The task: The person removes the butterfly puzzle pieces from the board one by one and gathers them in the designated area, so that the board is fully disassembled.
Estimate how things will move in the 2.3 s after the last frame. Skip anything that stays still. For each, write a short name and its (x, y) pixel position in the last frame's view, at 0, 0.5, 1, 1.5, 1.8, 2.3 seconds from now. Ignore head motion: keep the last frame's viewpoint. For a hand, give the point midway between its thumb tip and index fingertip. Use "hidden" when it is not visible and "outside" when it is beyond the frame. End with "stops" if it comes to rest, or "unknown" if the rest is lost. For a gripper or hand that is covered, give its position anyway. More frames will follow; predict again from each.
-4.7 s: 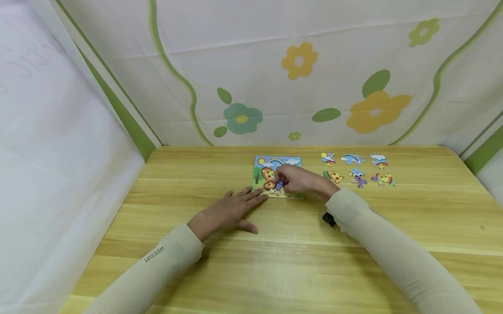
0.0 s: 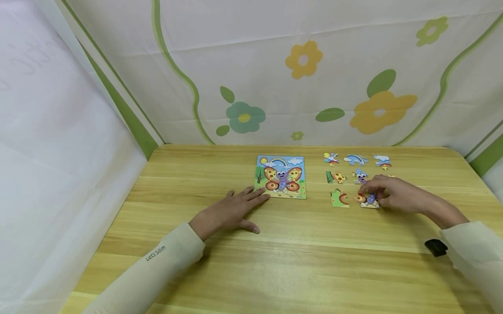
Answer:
right hand: (373, 199) (371, 199) (371, 200) (372, 199) (372, 197) (339, 187)

